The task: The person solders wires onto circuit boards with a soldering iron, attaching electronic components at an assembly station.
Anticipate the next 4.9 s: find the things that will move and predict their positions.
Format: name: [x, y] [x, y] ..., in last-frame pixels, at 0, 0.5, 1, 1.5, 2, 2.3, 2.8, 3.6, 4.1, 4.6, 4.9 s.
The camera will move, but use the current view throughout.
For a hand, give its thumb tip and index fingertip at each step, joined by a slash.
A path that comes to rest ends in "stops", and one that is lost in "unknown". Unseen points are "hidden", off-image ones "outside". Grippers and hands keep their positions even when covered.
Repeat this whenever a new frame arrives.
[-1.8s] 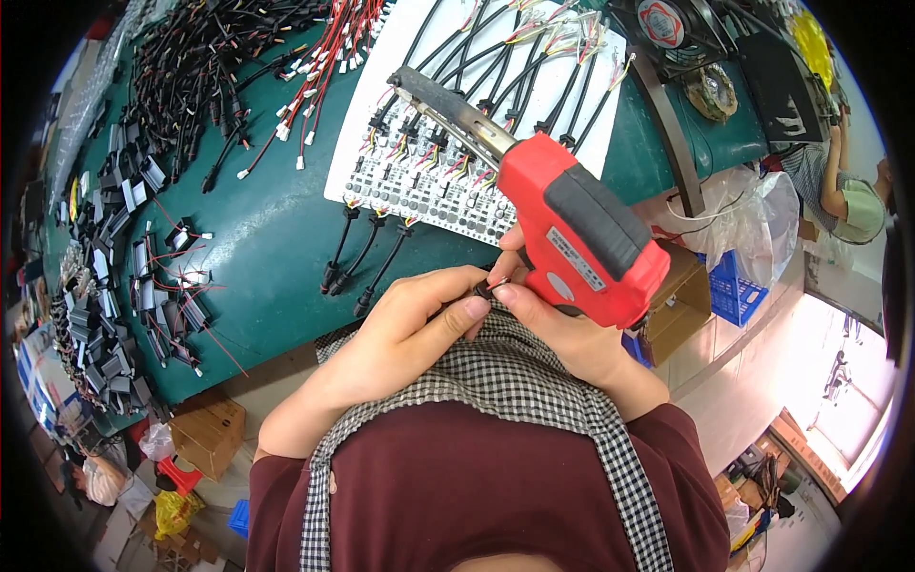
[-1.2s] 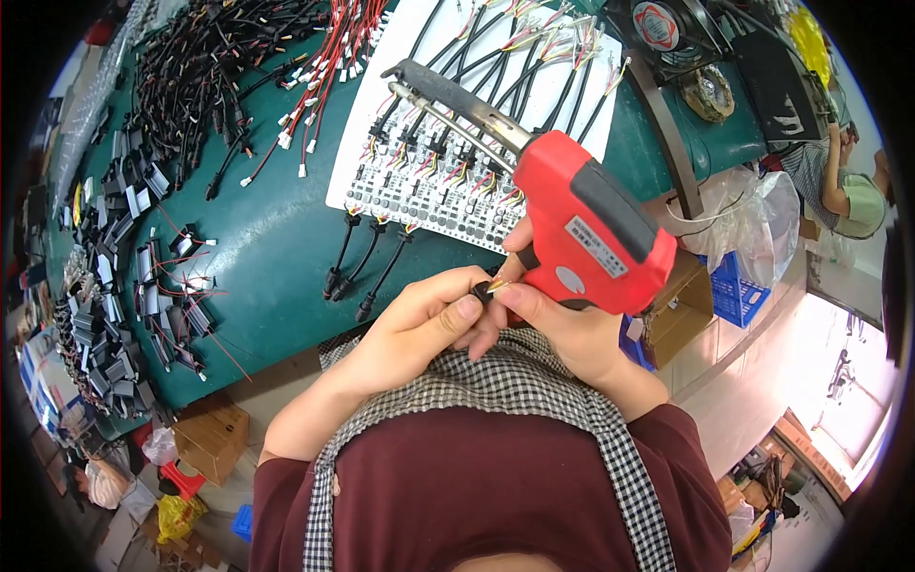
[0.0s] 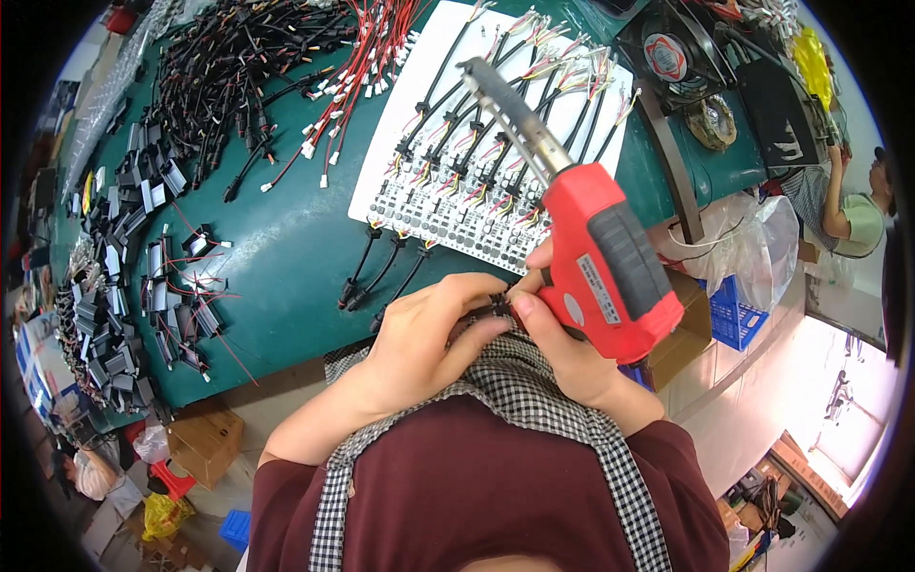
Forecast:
red soldering gun: [586, 217] [641, 300] [615, 321] [606, 318] [612, 314] [608, 316] [629, 261] [630, 281] [601, 328] [608, 331] [608, 332]
short black connector cable: [478, 312] [430, 276] [433, 270] [444, 263] stops
left hand: [497, 322]/[497, 286] [444, 278]/[434, 260] stops
right hand: [516, 303]/[565, 204] [606, 359]/[606, 294] [605, 382]/[598, 307] [590, 376]/[587, 310] [602, 374]/[594, 298] [587, 379]/[591, 317] [648, 312]/[597, 252] [644, 336]/[593, 275] [589, 389]/[591, 316] [593, 390]/[595, 323] [593, 392]/[598, 316]

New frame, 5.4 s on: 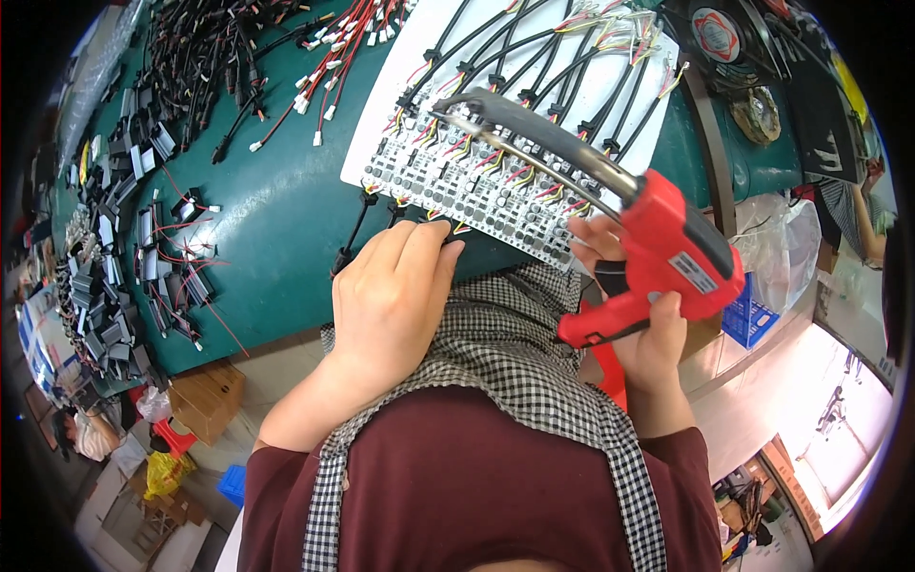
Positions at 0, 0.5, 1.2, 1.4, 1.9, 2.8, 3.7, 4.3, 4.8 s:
red soldering gun: [652, 229] [630, 211] [629, 329] [623, 322] [617, 326] [665, 270] [627, 219] [635, 333] [613, 326]
left hand: [449, 247]/[441, 230] [455, 237]/[451, 226] [457, 231]/[448, 222] stops
right hand: [672, 302]/[615, 206] [661, 281]/[600, 196] [613, 397]/[604, 309] [606, 390]/[601, 303] [596, 395]/[593, 316] [676, 337]/[614, 260] [655, 282]/[597, 199] [611, 394]/[611, 318] [586, 381]/[602, 308]

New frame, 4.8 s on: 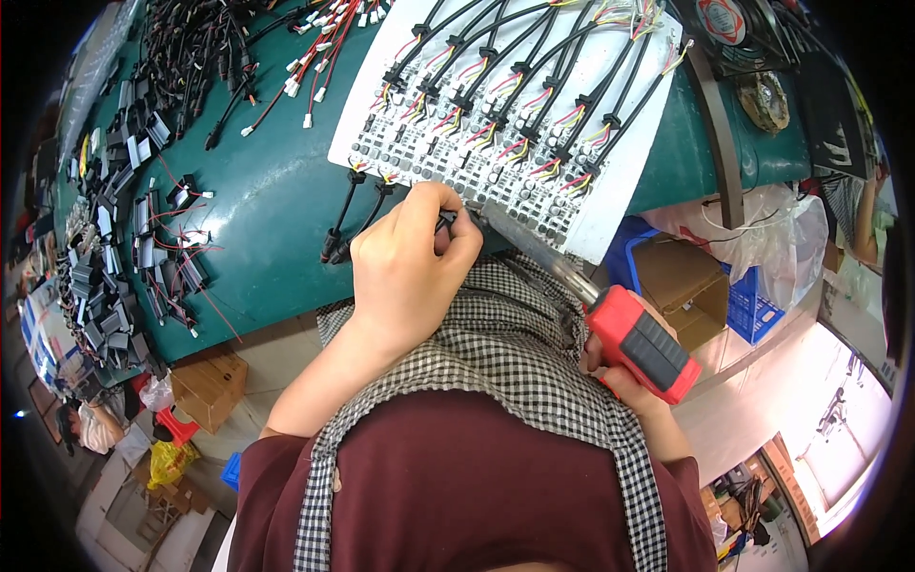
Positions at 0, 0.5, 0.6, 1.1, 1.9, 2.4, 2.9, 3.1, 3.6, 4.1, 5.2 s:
red soldering gun: [615, 315] [628, 317] [626, 314] [688, 241] [690, 246] [600, 151] [603, 143] [608, 143] [605, 138] [597, 129] [622, 164]
short black connector cable: [443, 220] [447, 220] [448, 220] [426, 194] [391, 235] hidden hidden hidden hidden hidden hidden
short black connector cable: [227, 112] [227, 112] [227, 112] [227, 112] [206, 115] [483, 250] [490, 257] [494, 259] [491, 247] stops
right hand: [585, 372]/[604, 296] [602, 381]/[610, 299] [602, 380]/[610, 297] [712, 299]/[660, 213] [708, 305]/[662, 228] [517, 264]/[538, 193] [527, 252]/[542, 187] [530, 250]/[552, 184] [528, 245]/[554, 186] [530, 245]/[551, 174] [530, 278]/[554, 209]

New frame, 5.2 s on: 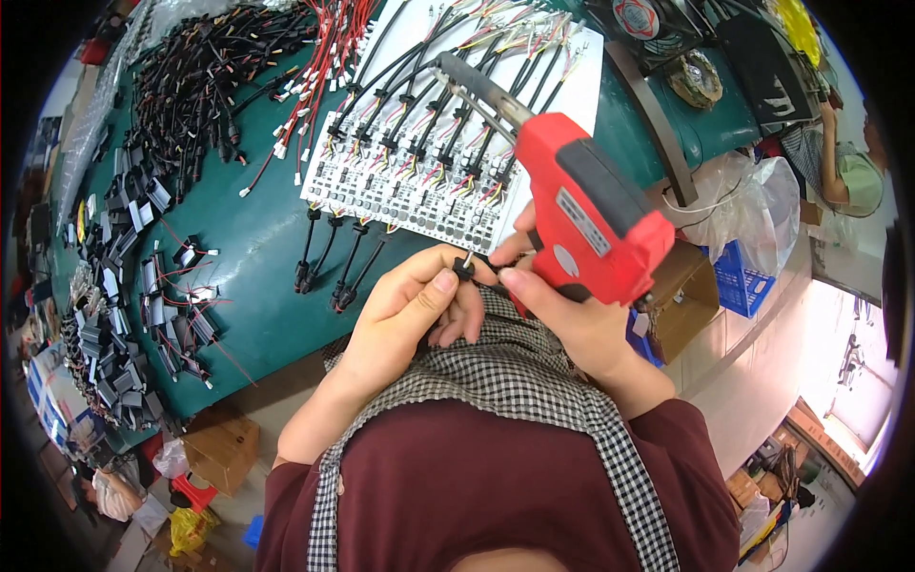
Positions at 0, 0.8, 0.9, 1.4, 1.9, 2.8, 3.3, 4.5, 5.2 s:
red soldering gun: [560, 172] [519, 167] [528, 164] [531, 161] [516, 172] [536, 172] [531, 163] [531, 162] [529, 184]
short black connector cable: [466, 267] [471, 279] [470, 273] [469, 276] [469, 281] [454, 285] [455, 282] [470, 287] [463, 283]
left hand: [449, 262]/[483, 271] [466, 279]/[485, 276] [458, 274]/[484, 281] [465, 278]/[481, 265] [471, 292]/[467, 275] [462, 294]/[451, 271] [463, 296]/[452, 273] [473, 292]/[471, 281] [468, 291]/[466, 266]
right hand: [503, 282]/[512, 221] [489, 280]/[493, 221] [493, 270]/[495, 211] [492, 270]/[493, 211] [492, 279]/[508, 178] [484, 293]/[519, 176] [482, 277]/[527, 164] [499, 279]/[514, 196] [482, 271]/[510, 211]

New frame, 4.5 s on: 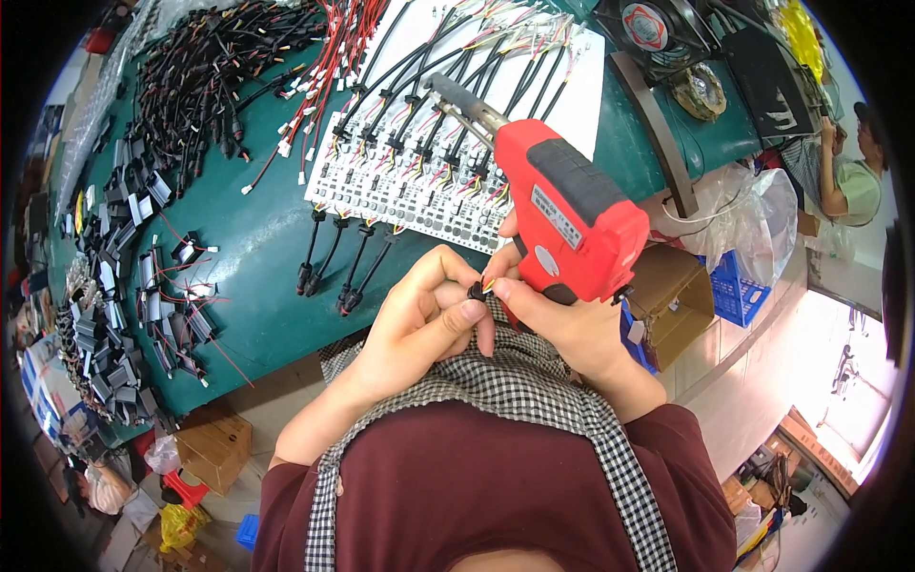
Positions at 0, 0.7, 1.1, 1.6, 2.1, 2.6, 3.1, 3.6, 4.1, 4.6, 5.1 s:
red soldering gun: [538, 170] [535, 192] [625, 230] [621, 309] [603, 307] [622, 307] [608, 315] [625, 318] [624, 316] [590, 180] [569, 211]
short black connector cable: [473, 293] [466, 289] [409, 275] [408, 263] [413, 258] [412, 257] [410, 258] [411, 260] [413, 261] [380, 253] [381, 258]
left hand: [476, 298]/[474, 287] [470, 297]/[469, 271] [427, 264]/[416, 246] [423, 258]/[408, 247] [424, 259]/[409, 251] [424, 258]/[410, 249] [423, 256]/[410, 249] [423, 256]/[409, 250] [428, 260]/[413, 250] [395, 248]/[384, 233] [397, 247]/[383, 234]
right hand: [503, 285]/[519, 203] [485, 277]/[515, 218] [549, 320]/[558, 236] [584, 372]/[585, 309] [576, 365]/[581, 293] [585, 355]/[593, 314] [582, 371]/[591, 302] [594, 375]/[598, 314] [593, 374]/[598, 313] [625, 231]/[556, 167] [592, 269]/[530, 225]

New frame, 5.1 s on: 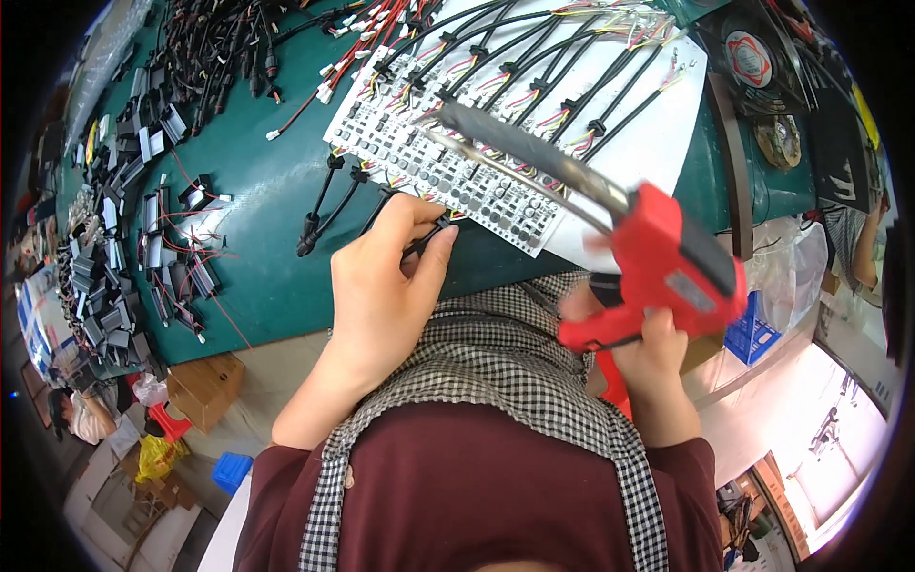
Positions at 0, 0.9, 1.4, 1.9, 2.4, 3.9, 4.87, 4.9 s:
red soldering gun: [649, 240] [630, 330] [674, 287] [607, 196] [652, 226] [628, 338] [689, 310] [692, 309]
short black connector cable: [422, 240] [446, 231] [449, 227] [431, 247] [425, 242] [449, 226] [430, 255] [430, 255]
left hand: [443, 230]/[430, 214] [450, 237]/[439, 225] [450, 239]/[445, 220] [456, 232]/[455, 220] [455, 229]/[451, 213] [464, 227]/[463, 214] [241, 118]/[254, 94] [227, 128]/[247, 100]
right hand: [665, 318]/[597, 239] [589, 397]/[602, 328] [665, 359]/[620, 281] [650, 274]/[581, 180] [672, 298]/[613, 205] [591, 400]/[608, 324] [679, 363]/[661, 294] [679, 363]/[661, 292]

